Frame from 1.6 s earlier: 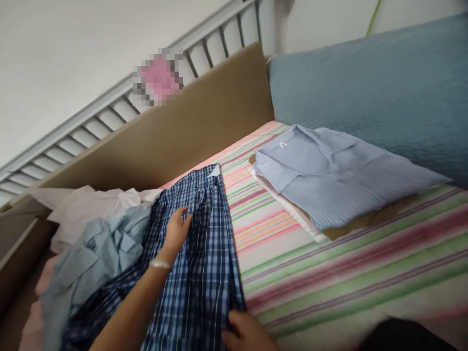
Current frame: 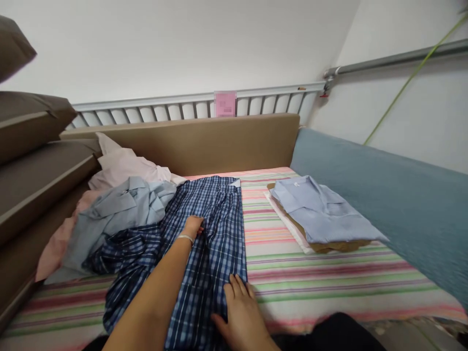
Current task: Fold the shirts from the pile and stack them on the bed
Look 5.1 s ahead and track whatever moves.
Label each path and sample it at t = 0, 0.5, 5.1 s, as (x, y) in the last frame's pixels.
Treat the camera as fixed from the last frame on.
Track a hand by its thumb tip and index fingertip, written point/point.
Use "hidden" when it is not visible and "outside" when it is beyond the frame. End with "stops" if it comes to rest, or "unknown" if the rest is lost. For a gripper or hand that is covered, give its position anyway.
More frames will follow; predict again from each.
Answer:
dark blue plaid shirt: (205, 252) (206, 249) (211, 237)
right hand: (218, 314)/(222, 286) (238, 293)/(234, 298) (200, 184)/(198, 181)

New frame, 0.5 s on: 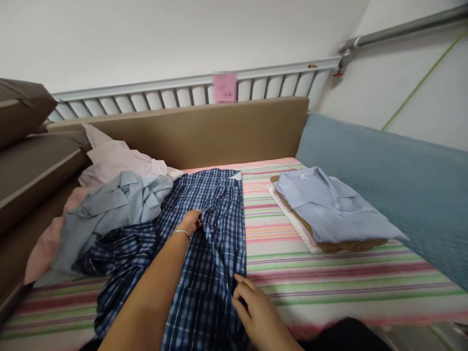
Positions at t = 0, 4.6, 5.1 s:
dark blue plaid shirt: (203, 249) (210, 234) (216, 231)
right hand: (237, 299)/(233, 304) (198, 178)/(196, 175) (194, 178)/(198, 176)

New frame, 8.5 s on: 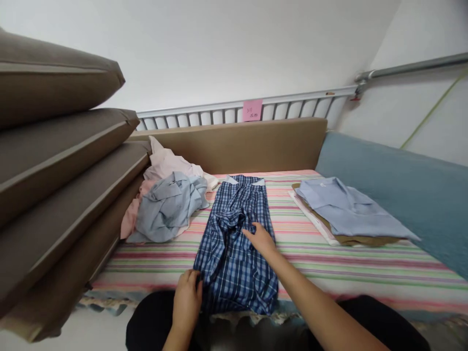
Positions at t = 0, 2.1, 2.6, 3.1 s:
left hand: (200, 280)/(202, 274) (195, 263)/(197, 263) stops
right hand: (245, 230)/(250, 223) (321, 226)/(320, 227) (304, 227)/(300, 220) (303, 211)/(296, 208)

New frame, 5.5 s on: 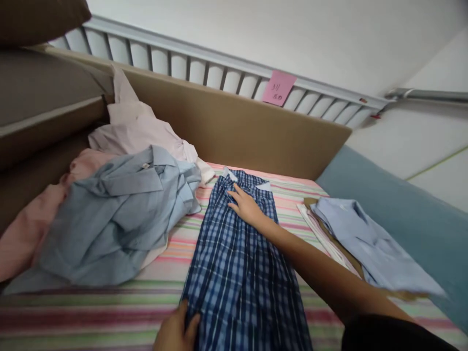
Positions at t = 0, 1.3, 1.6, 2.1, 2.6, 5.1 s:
dark blue plaid shirt: (241, 263) (263, 307) (261, 294) (257, 299) (252, 290) (237, 230)
left hand: (197, 314)/(195, 304) outside outside outside outside (235, 166)/(230, 169)
right hand: (230, 204)/(228, 192) outside outside outside outside (264, 180)/(265, 179)

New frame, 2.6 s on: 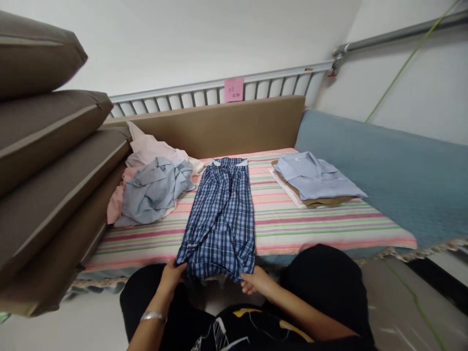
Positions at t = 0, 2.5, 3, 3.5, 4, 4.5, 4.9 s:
dark blue plaid shirt: (222, 214) (225, 196) (226, 194) (225, 198) (225, 202) (225, 209) (222, 198)
left hand: (186, 261)/(182, 258) (215, 155)/(214, 158) (197, 182)/(198, 184) (214, 169)/(216, 170) (214, 175)/(214, 177) unknown
right hand: (237, 273)/(242, 275) (241, 158)/(241, 157) (250, 186)/(245, 186) (231, 182)/(227, 178) (242, 174)/(239, 171) (239, 175)/(240, 174) (236, 153)/(237, 151)

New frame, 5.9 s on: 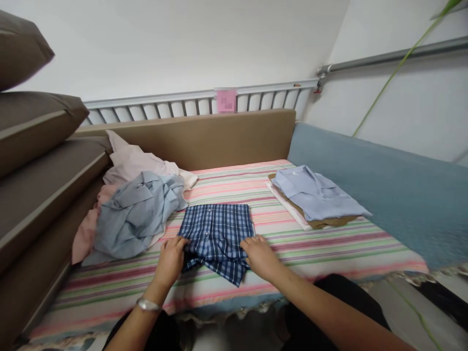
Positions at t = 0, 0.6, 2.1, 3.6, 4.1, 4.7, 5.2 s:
left hand: (180, 254)/(189, 246) (207, 270)/(213, 263) (191, 244)/(202, 239) (198, 232)/(202, 233) (208, 242)/(209, 244) (205, 236)/(207, 232) (203, 241)/(208, 236)
right hand: (247, 257)/(240, 250) (221, 237)/(210, 236) (214, 250)/(214, 235) (211, 236)/(213, 230) (209, 229)/(210, 228) (215, 239)/(214, 232) (242, 250)/(239, 245)

